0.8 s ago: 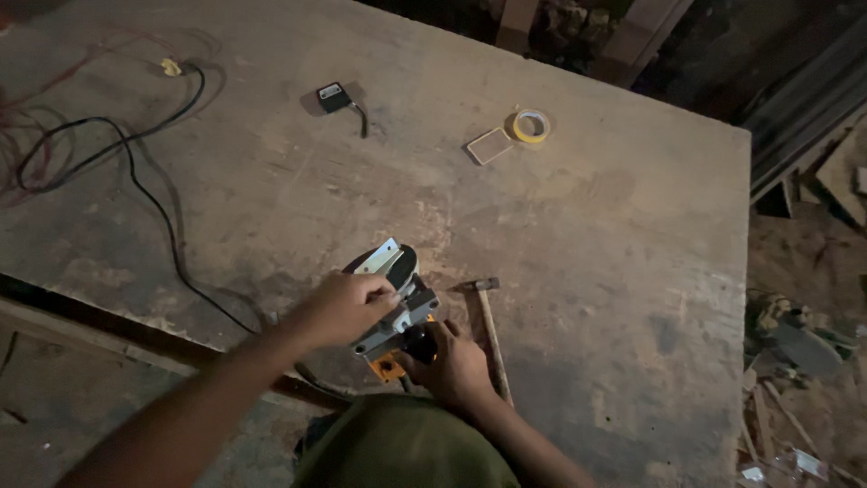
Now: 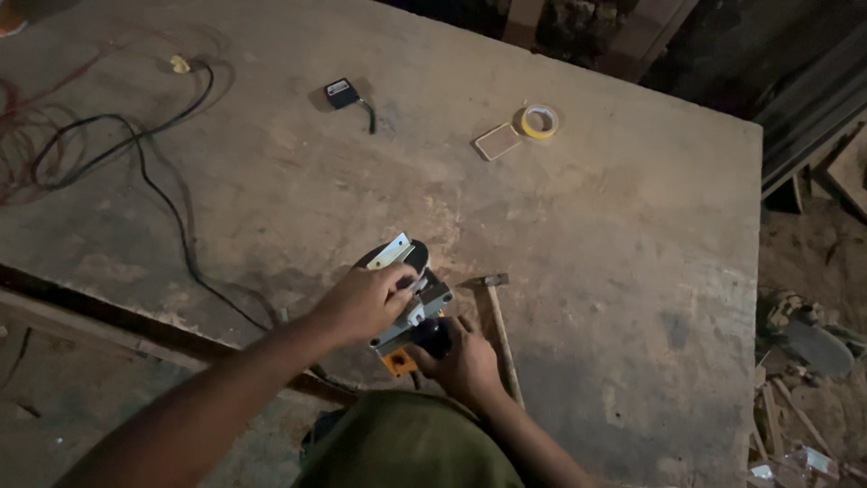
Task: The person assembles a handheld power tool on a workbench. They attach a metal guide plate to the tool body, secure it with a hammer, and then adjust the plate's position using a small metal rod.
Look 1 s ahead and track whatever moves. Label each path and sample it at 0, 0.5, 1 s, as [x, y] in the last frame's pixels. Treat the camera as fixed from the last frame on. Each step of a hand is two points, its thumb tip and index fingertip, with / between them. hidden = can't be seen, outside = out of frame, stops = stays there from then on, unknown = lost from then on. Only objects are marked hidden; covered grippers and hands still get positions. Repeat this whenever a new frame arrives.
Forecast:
left hand: [411, 295]/[411, 282] [399, 297]/[403, 279] [388, 296]/[393, 287]

